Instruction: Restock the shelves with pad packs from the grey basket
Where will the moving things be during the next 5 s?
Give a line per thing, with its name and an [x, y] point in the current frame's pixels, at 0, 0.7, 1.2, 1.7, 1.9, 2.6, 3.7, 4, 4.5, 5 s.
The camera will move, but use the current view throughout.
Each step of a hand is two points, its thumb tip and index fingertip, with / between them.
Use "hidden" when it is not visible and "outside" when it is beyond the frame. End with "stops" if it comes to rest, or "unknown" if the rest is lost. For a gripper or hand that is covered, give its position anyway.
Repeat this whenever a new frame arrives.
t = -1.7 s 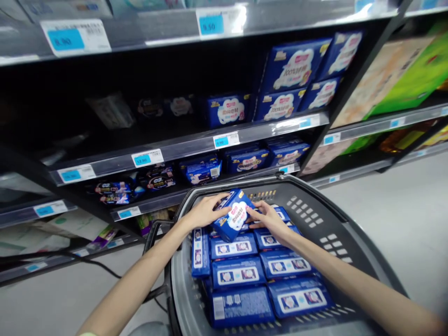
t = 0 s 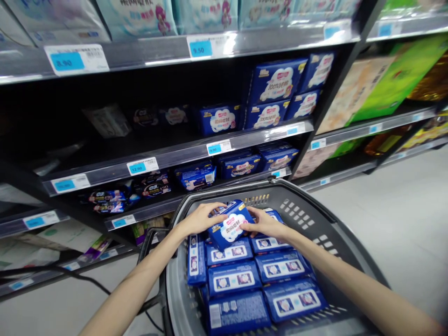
dark blue pad pack: [231, 224] [236, 227] [236, 228] [236, 227] [233, 227] [227, 183] [222, 119] [227, 120] [225, 120] [229, 123]
left hand: [227, 217]/[227, 207] [227, 248]/[235, 209] [227, 248]/[236, 210] [228, 244]/[234, 209] [228, 244]/[233, 208] [224, 198]/[222, 165] [216, 130]/[217, 98] [231, 123]/[222, 104] [232, 117]/[218, 102] [244, 178]/[250, 152]
right hand: [240, 226]/[238, 213] [246, 245]/[237, 223] [246, 247]/[238, 225] [246, 244]/[239, 224] [247, 244]/[239, 223] [253, 249]/[238, 223] [245, 237]/[239, 224] stops

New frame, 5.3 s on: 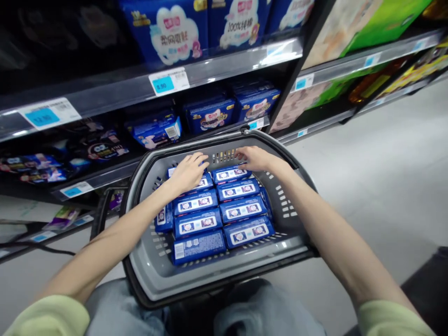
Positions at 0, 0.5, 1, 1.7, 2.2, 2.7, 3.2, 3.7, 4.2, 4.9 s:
dark blue pad pack: [230, 174] [230, 173] [227, 165] [222, 155] [218, 167] [219, 174] [219, 179] [204, 182] [199, 162] [216, 156]
left hand: [205, 171]/[210, 165] [214, 180]/[212, 175] [214, 174]/[213, 164] [213, 166]/[204, 142] [204, 171]/[211, 156] [213, 174]/[220, 178] [210, 166]/[219, 160] [217, 169]/[212, 156] [199, 150]/[194, 146] [209, 154]/[206, 149]
right hand: [240, 167]/[234, 159] [246, 178]/[234, 166] [239, 175]/[236, 158] [236, 144]/[237, 142] [231, 146]/[231, 155] [226, 158]/[226, 160] [229, 147]/[229, 152] [216, 156]/[218, 146] [219, 179]/[212, 151] [233, 137]/[234, 135]

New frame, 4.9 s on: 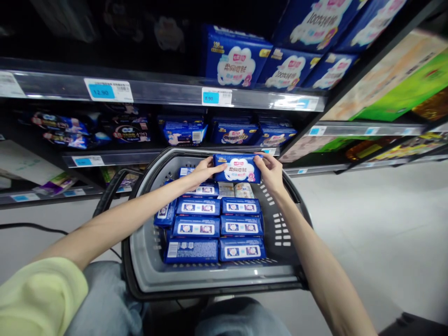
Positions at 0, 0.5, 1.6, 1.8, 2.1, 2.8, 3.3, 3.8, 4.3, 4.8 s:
dark blue pad pack: [237, 169] [237, 169] [238, 172] [238, 172] [239, 173] [238, 172] [232, 173] [214, 145] [141, 18] [162, 40]
left hand: [229, 165]/[224, 160] [228, 162]/[225, 160] [225, 163]/[224, 162] [225, 162]/[224, 162] [225, 163]/[225, 163] [227, 165]/[224, 158] [221, 187]/[229, 159] [190, 157]/[211, 114] [133, 51]/outside [163, 41]/[155, 20]
right hand: [255, 158]/[253, 155] [258, 156]/[253, 157] [253, 161]/[256, 153] [253, 161]/[255, 156] [254, 161]/[255, 158] [255, 160]/[256, 156] [250, 160]/[254, 154] [259, 155]/[254, 154] [254, 157]/[249, 157] [232, 163]/[230, 165]

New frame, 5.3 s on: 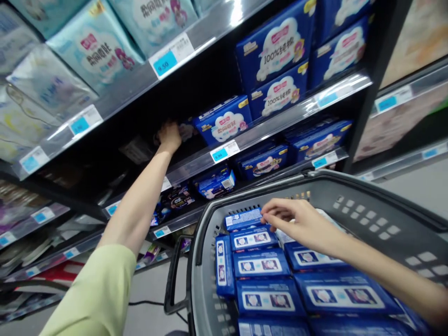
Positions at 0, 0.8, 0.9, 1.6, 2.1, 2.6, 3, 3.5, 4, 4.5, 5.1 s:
dark blue pad pack: [316, 256] [316, 256] [316, 256] [322, 259] [306, 242] [303, 235] [292, 205] [271, 212] [268, 211] stops
right hand: [265, 216]/[263, 221] [315, 246]/[301, 228] [323, 259]/[299, 228] [319, 268]/[290, 232] [310, 245]/[288, 224] [307, 257]/[283, 215] [298, 226]/[286, 187] [281, 236]/[276, 188] [288, 197]/[285, 190] [288, 202]/[283, 191] [304, 220]/[283, 191]

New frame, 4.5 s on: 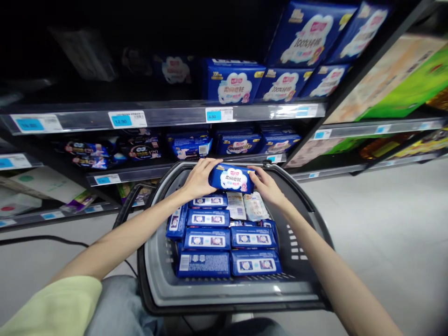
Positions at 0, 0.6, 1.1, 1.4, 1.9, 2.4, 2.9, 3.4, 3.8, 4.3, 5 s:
left hand: [216, 184]/[223, 162] [216, 185]/[223, 161] [211, 182]/[223, 159] [208, 181]/[222, 159] [210, 183]/[223, 160] [210, 183]/[222, 161] [209, 178]/[214, 151] [208, 182]/[221, 159] [209, 186]/[221, 161] [212, 185]/[218, 158] [206, 175]/[215, 159]
right hand: [249, 175]/[246, 168] [252, 191]/[247, 167] [257, 188]/[252, 165] [257, 188]/[253, 165] [254, 190]/[253, 167] [257, 187]/[254, 165] [255, 186]/[255, 161] [253, 192]/[253, 169] [256, 188]/[256, 166] [261, 178]/[258, 162] [257, 173]/[255, 161]

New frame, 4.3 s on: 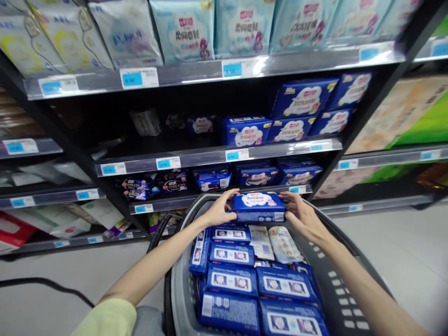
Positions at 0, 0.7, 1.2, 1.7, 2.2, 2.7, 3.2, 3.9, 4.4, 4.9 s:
dark blue pad pack: [258, 205] [257, 209] [253, 208] [254, 212] [256, 213] [252, 219] [252, 217] [189, 129] [198, 128] [201, 127]
left hand: [234, 216]/[239, 190] [229, 206]/[237, 191] [230, 214]/[238, 191] [231, 218]/[243, 198] [236, 221]/[245, 198] [244, 219]/[243, 204] [247, 230]/[246, 204] [181, 139]/[181, 116] [196, 129]/[199, 117] [217, 142]/[229, 123]
right hand: [285, 212]/[280, 195] [280, 206]/[276, 193] [274, 225]/[277, 208] [276, 229]/[270, 206] [279, 224]/[271, 204] [281, 223]/[264, 205] [281, 222]/[263, 204] [276, 212]/[268, 196] [273, 215]/[265, 202] [271, 220]/[266, 211]

